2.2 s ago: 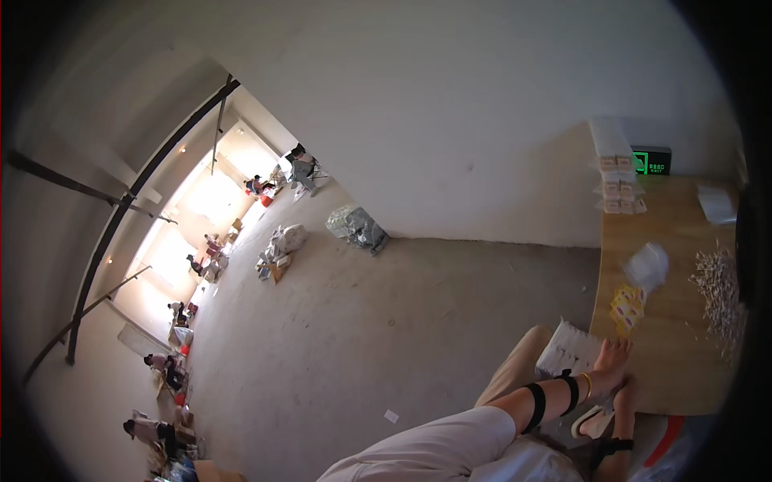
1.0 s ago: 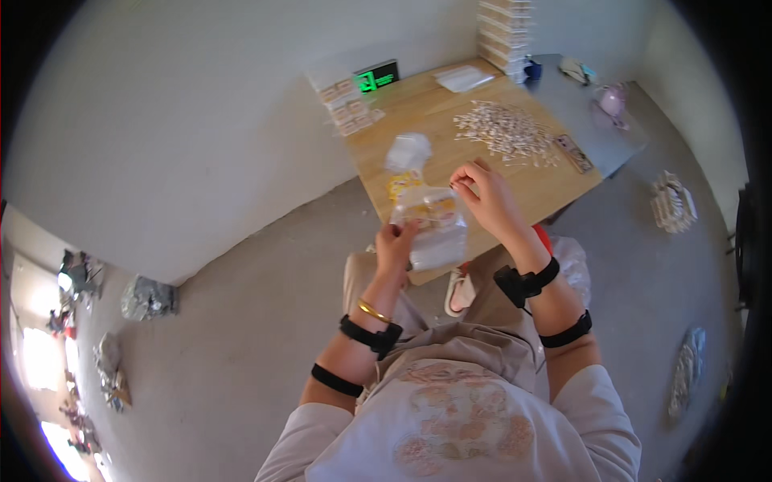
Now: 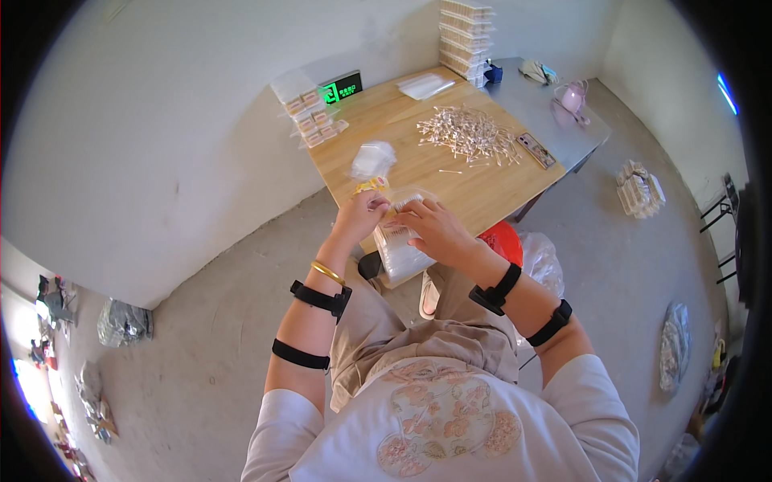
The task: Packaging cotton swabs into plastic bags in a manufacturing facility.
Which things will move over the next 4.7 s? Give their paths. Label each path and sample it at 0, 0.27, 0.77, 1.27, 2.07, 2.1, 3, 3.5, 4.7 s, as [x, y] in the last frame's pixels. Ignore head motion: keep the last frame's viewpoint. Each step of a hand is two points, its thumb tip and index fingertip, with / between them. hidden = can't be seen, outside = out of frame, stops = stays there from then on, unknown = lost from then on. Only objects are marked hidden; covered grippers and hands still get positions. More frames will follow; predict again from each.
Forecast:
clear plastic bag of cotton swab packs: [402, 241] [402, 249] [424, 254] [411, 258] [426, 277] [427, 278] [397, 234] stops
left hand: [390, 206]/[385, 203] [391, 217]/[385, 216] [412, 235]/[407, 238] [432, 270]/[427, 270] [468, 306]/[460, 294] [468, 306]/[461, 293] [449, 262]/[443, 255] [427, 238]/[424, 234] [430, 252]/[421, 215]
right hand: [411, 242]/[397, 223] [420, 259]/[402, 231] [433, 280]/[412, 252] [441, 295]/[433, 285] [460, 322]/[457, 308] [461, 323]/[456, 308] [427, 273]/[428, 261] [436, 269]/[434, 250] [431, 271]/[432, 247]

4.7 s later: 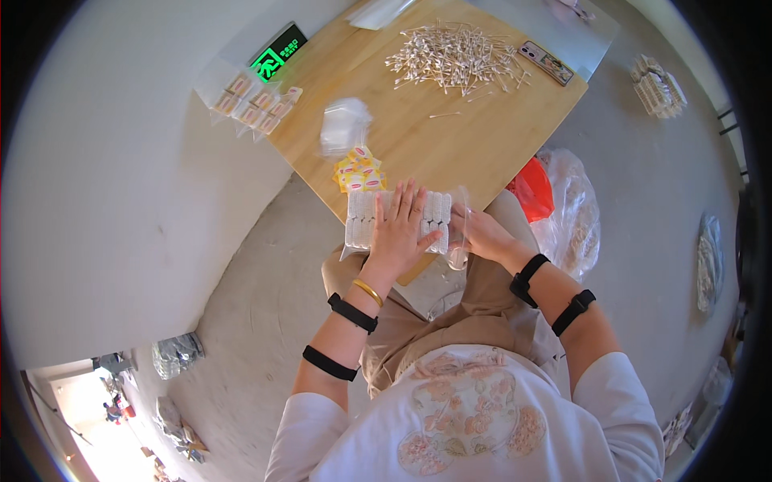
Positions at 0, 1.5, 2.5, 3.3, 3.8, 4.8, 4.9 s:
left hand: [442, 234]/[421, 189] [445, 238]/[437, 197] [447, 242]/[448, 206] [444, 247]/[444, 207] [346, 234]/[336, 213] [373, 249]/[358, 233] [376, 250]/[362, 234]
right hand: [449, 251]/[444, 221] [441, 244]/[435, 210] [447, 226]/[442, 213] [450, 231]/[452, 212] [440, 231]/[438, 213] [466, 197]/[456, 189] [466, 197]/[456, 189]

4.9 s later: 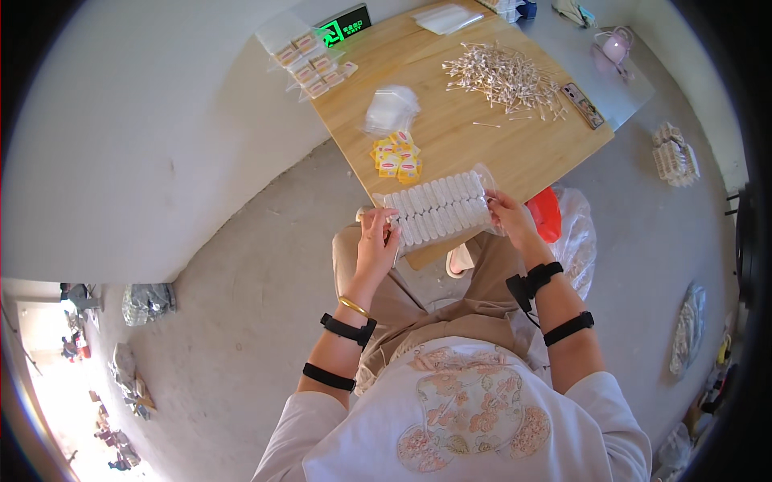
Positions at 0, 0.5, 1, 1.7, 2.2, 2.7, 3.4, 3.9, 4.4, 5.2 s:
left hand: [398, 229]/[388, 210] [393, 208]/[391, 215] [395, 210]/[400, 215] [393, 210]/[394, 202] [388, 211]/[385, 199] [379, 212]/[377, 200] [400, 226]/[395, 205] [410, 229]/[404, 205] [416, 229]/[409, 203] [429, 225]/[420, 194]

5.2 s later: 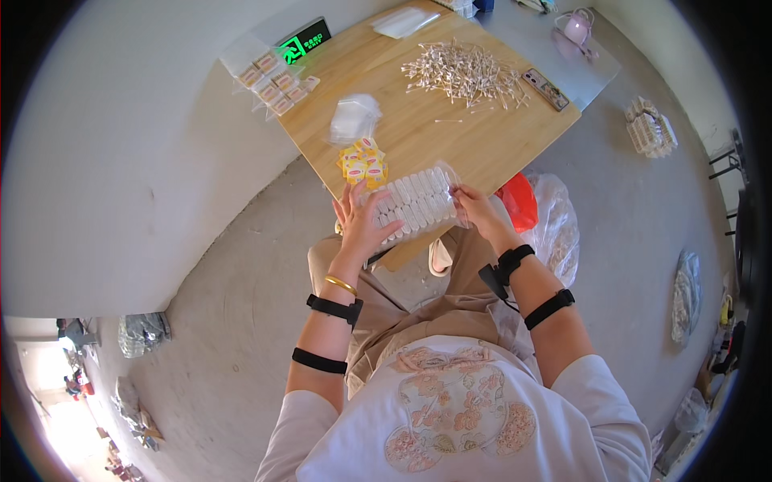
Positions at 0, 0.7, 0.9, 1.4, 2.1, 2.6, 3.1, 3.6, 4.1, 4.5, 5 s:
clear plastic bag of cotton swab packs: [405, 205] [403, 205] [402, 205] [401, 204] [395, 209] stops
left hand: [400, 226]/[387, 197] [399, 228]/[389, 198] [403, 227]/[398, 196] [407, 231]/[397, 196] [413, 229]/[392, 186] [412, 231]/[394, 193] [410, 221]/[400, 194] [420, 220]/[408, 191] [439, 218]/[422, 179] [440, 219]/[432, 181] [438, 220]/[430, 181]
right hand: [454, 191]/[447, 194] [451, 192]/[444, 193] [451, 192]/[444, 194] [450, 192]/[440, 192] [439, 202]/[430, 201] [439, 200]/[430, 200] [441, 199]/[431, 200] [439, 200]/[429, 199] [440, 202]/[429, 199] [444, 199]/[436, 198] [428, 200]/[437, 217]

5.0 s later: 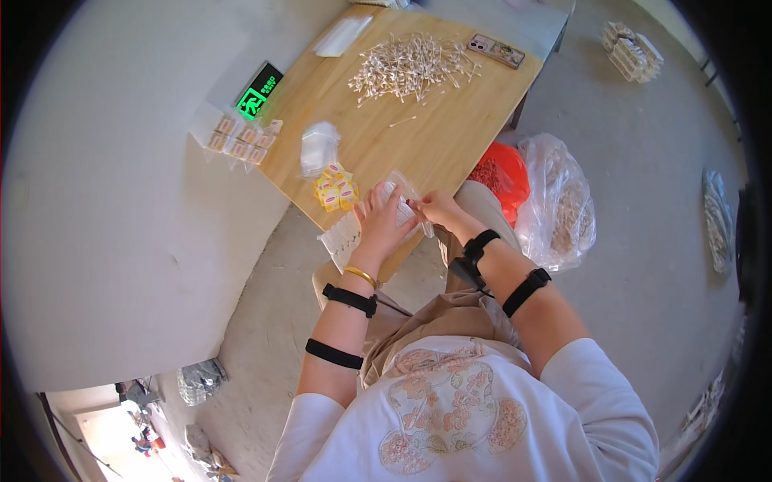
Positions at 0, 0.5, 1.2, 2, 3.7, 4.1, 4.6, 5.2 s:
clear plastic bag of cotton swab packs: [374, 225] [372, 225] [383, 213] [377, 227] [383, 300] [376, 311] [371, 330] [389, 316]
left hand: [417, 222]/[399, 187] [419, 221]/[400, 186] [363, 231]/[324, 218] [356, 281]/[347, 260] [372, 375]/[285, 311] [270, 378]/[265, 314] [263, 363]/[284, 334] [263, 358]/[278, 314]
right hand: [407, 203]/[422, 217] [403, 194]/[409, 205] [418, 183]/[418, 184] [398, 171]/[398, 168] [515, 220]/[500, 181] [505, 222]/[492, 180] [502, 261]/[491, 241] [485, 222]/[471, 194]

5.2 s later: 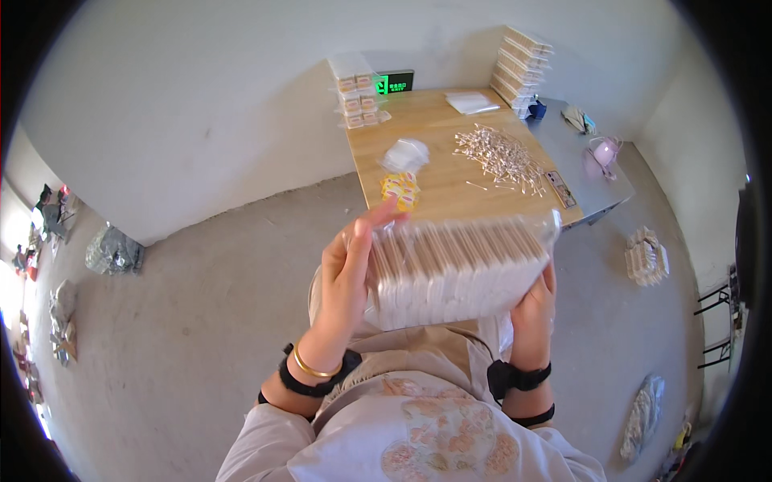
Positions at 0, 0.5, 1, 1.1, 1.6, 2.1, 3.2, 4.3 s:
clear plastic bag of cotton swab packs: [454, 270] [429, 268] [421, 276] [422, 276] [426, 269] [423, 261] [432, 239] [428, 242]
left hand: [351, 220]/[387, 203] [391, 247]/[390, 243] [375, 275]/[378, 272] [373, 276]/[377, 272] [383, 251]/[387, 248] [360, 227]/[384, 228] [437, 225]/[428, 190] [406, 230]/[405, 220]
right hand: [532, 257]/[531, 237] [494, 261]/[489, 262] [487, 264]/[478, 261] [488, 264]/[478, 260] [496, 252]/[495, 253] [493, 241]/[495, 243] [446, 211]/[445, 208] [458, 229]/[459, 223]

